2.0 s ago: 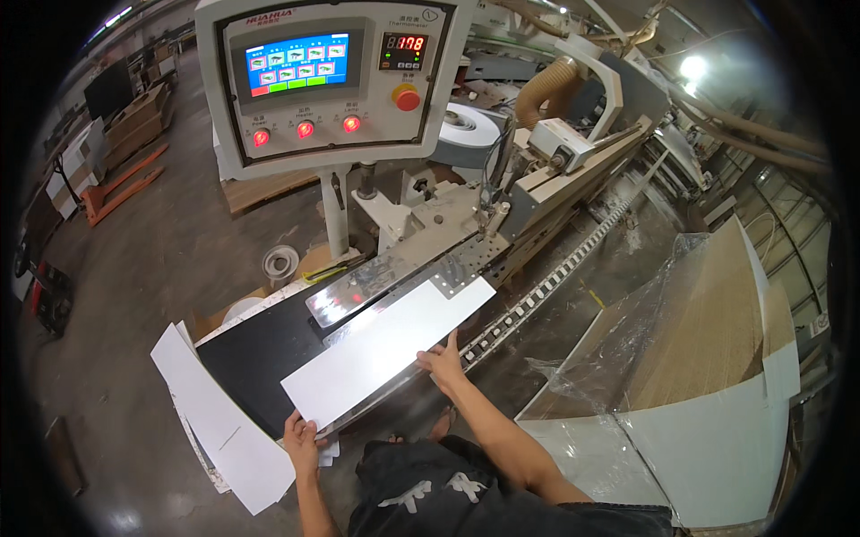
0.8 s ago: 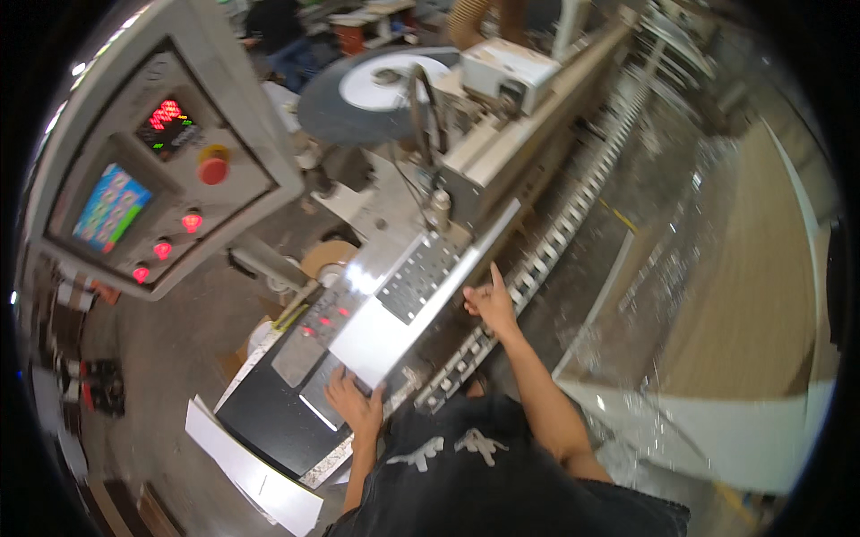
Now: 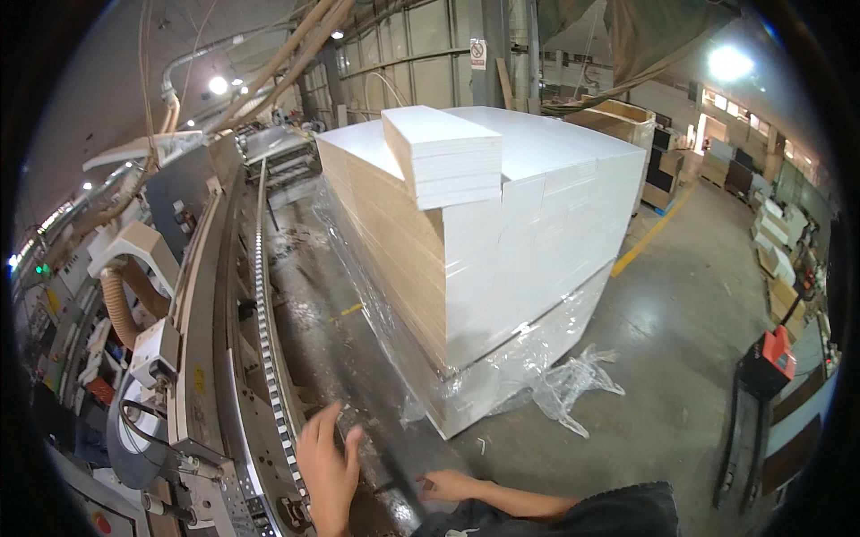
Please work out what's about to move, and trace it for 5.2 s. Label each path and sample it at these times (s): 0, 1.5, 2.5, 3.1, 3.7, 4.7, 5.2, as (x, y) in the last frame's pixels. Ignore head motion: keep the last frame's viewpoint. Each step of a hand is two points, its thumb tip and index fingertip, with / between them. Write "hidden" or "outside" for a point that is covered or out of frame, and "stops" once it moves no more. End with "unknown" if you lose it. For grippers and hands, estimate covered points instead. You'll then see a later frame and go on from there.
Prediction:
long white laminated panel: (433, 121) (459, 111) outside outside outside (258, 457) hidden
left hand: (360, 430)/(339, 409) (469, 159)/(481, 139) outside outside outside (293, 529)/outside (327, 436)/(310, 419)
right hand: (419, 496)/(415, 479) (479, 454)/(465, 436) outside/(347, 534) outside/(313, 522) outside/(293, 503) (277, 455)/(277, 433) (413, 473)/(413, 458)

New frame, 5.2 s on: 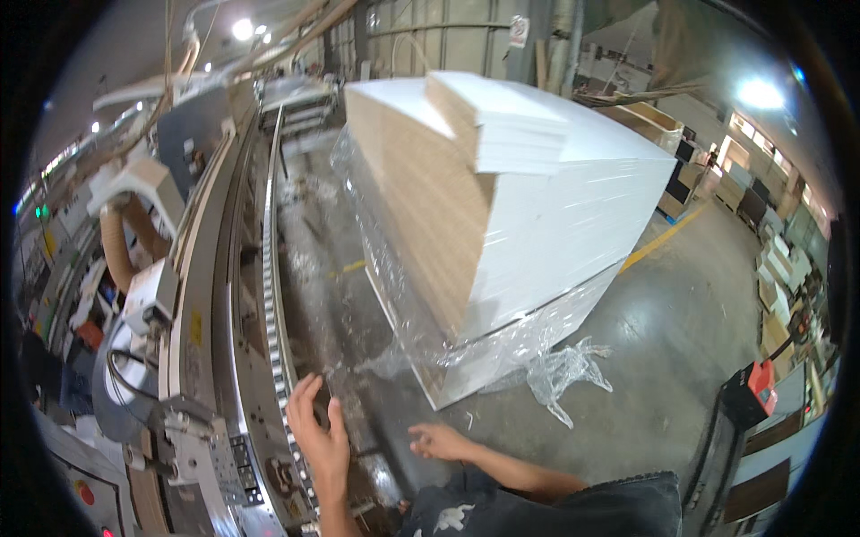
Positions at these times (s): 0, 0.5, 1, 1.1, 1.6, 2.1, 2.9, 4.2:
long white laminated panel: (490, 94) (522, 87) (516, 92) (512, 94) (539, 209) (352, 508) outside (262, 464)
left hand: (339, 402)/(323, 382) (563, 149)/(578, 122) (552, 137)/(554, 127) (550, 136)/(552, 128) (546, 481)/(575, 471) outside outside (296, 518)/(283, 526)
right hand: (413, 445)/(413, 430) (475, 427)/(467, 408) (493, 407)/(485, 397) (495, 400)/(485, 390) (645, 231)/(554, 196) (413, 524)/(371, 501) outside/(297, 496) (271, 462)/(288, 450)

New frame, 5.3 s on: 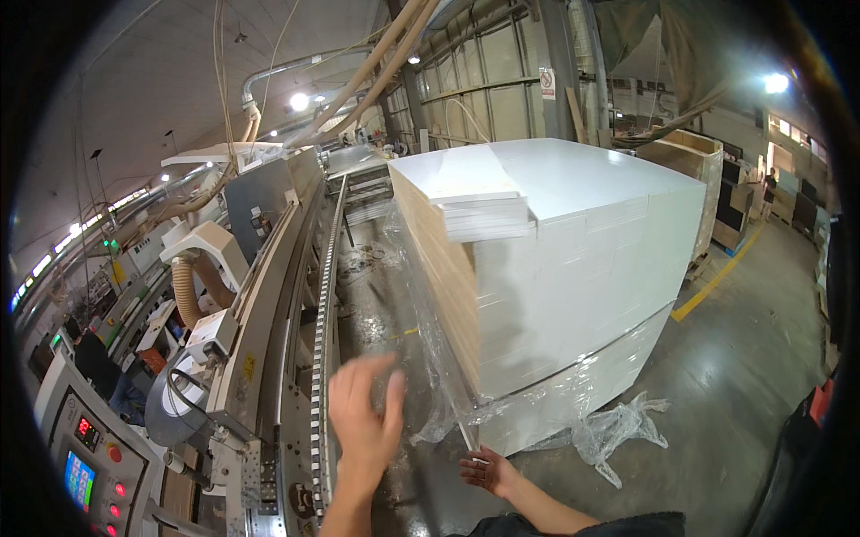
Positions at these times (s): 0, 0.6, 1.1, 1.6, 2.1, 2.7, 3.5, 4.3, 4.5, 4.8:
long white laminated panel: (473, 168) (506, 164) (460, 255) (317, 522) outside outside (276, 466) hidden hidden hidden
left hand: (394, 375)/(386, 360) (495, 205)/(457, 186) (392, 437)/(305, 375) outside outside outside outside (386, 393)/(374, 379) (483, 257)/(453, 233) (509, 201)/(468, 184)
right hand: (482, 446)/(467, 454) (528, 445)/(512, 449) (508, 294)/(459, 287) (364, 485)/(361, 477) outside/(321, 536) outside/(304, 520) (300, 473)/(305, 457) (429, 502)/(432, 487) (458, 493)/(457, 474) (503, 474)/(502, 460)

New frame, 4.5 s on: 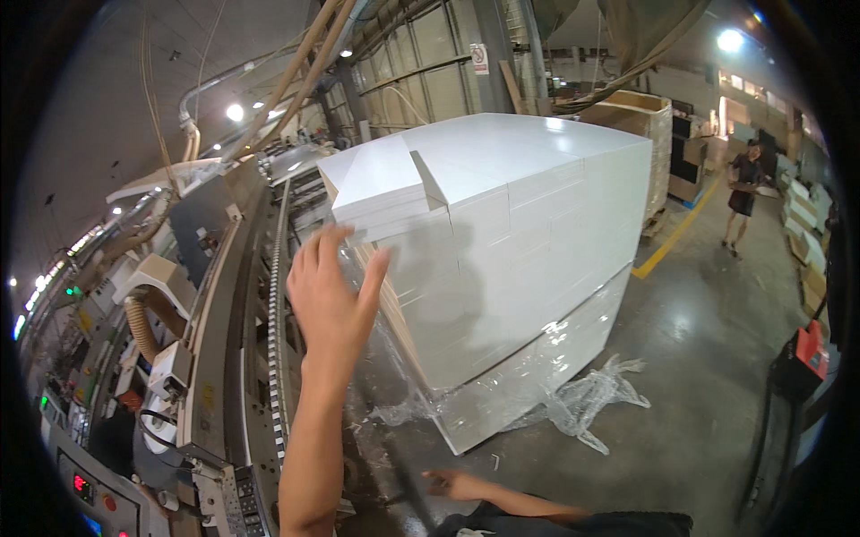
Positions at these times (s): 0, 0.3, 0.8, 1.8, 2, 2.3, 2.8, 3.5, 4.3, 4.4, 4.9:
long white laminated panel: (378, 164) (375, 162) (351, 205) outside outside outside outside (257, 501) hidden hidden hidden
left hand: (375, 261)/(341, 240) (407, 191)/(362, 180) (333, 282)/(289, 261) outside outside outside outside outside (307, 383)/(283, 360) (373, 282)/(338, 253) (411, 202)/(364, 186)
right hand: (425, 494)/(421, 475) (467, 469)/(465, 454) (432, 439)/(413, 428) outside outside outside/(291, 532) outside/(282, 518) (281, 490)/(286, 489) (378, 489)/(377, 480) (404, 471)/(399, 463) (468, 444)/(460, 440)

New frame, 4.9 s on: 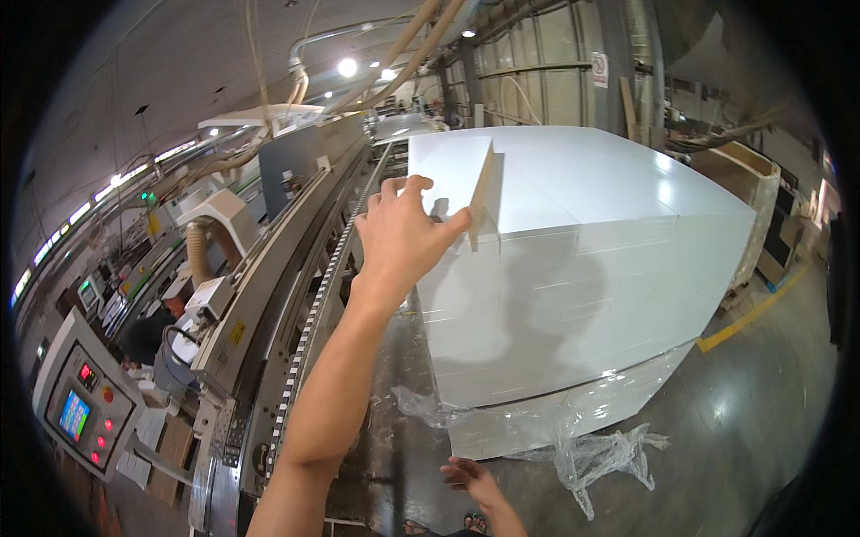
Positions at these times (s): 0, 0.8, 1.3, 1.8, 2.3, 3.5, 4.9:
long white laminated panel: (447, 168) (266, 423) (259, 530) (242, 517) (237, 499) (259, 420) hidden
left hand: (462, 220)/(419, 188) outside/(206, 533) outside outside outside (244, 493)/(236, 487) (432, 248)/(399, 219)
right hand: (453, 468)/(450, 460) (298, 371)/(296, 359) (271, 511)/(274, 504) (263, 507)/(270, 473) (252, 503)/(265, 468) (247, 432)/(251, 442) (473, 454)/(470, 448)

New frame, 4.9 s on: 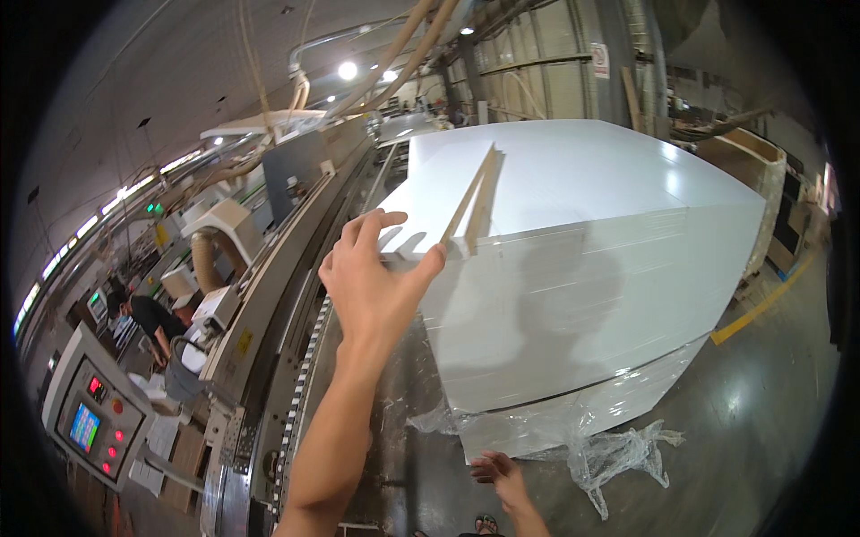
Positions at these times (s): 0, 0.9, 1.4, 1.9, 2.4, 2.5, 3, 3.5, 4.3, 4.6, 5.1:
long white laminated panel: (441, 188) (263, 498) (264, 536) (248, 523) (253, 500) (255, 493) (267, 453) (264, 398) hidden hidden hidden
long white laminated panel: (473, 208) (473, 208) (473, 208) (473, 208) (473, 208) (473, 208) (473, 208) (473, 208) (473, 208) (470, 182) (272, 333)
left hand: (431, 254)/(397, 225) outside outside outside outside outside (264, 519)/(256, 512) (256, 492)/(250, 484) (435, 303)/(399, 260) (465, 236)/(423, 207) (267, 435)/(239, 352)
right hand: (484, 459)/(481, 453) (293, 470)/(294, 461) (278, 519)/(280, 510) (271, 519)/(276, 486) (271, 495)/(266, 457) (270, 486)/(271, 450) (265, 440)/(283, 423) (261, 438)/(271, 448) (417, 485)/(417, 467) (447, 485)/(448, 469) (416, 428)/(397, 399)

